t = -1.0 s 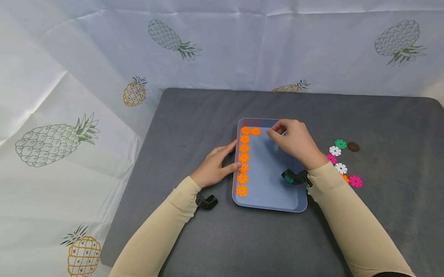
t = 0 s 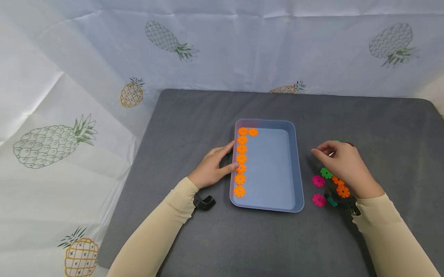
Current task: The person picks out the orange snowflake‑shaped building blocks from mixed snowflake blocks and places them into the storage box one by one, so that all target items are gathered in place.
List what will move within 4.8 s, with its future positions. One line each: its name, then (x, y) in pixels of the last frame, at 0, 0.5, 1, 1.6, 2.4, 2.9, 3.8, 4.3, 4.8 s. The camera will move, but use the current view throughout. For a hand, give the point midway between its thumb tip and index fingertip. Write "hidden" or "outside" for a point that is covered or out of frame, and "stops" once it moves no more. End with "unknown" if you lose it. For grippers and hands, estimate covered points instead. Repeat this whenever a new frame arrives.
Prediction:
orange snowflake block: (337, 180) (337, 180) (338, 179) (339, 180) (333, 173) (320, 158) (282, 139) (263, 136) (254, 137)
right hand: (316, 153) (328, 168) (339, 182) (344, 184) (341, 174) (326, 157) (287, 139) (267, 135) (257, 136)

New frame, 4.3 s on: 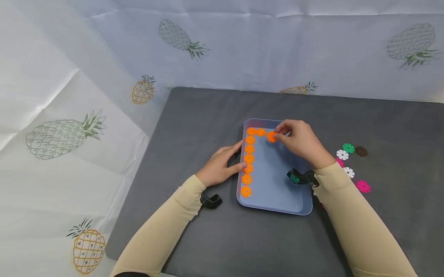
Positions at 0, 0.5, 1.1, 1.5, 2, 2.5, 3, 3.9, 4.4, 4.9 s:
orange snowflake block: (272, 137) (263, 138) stops
right hand: (276, 136) (266, 136) (265, 139) (265, 139) (265, 138) (267, 136) (276, 143) (312, 157) (338, 180) (353, 187)

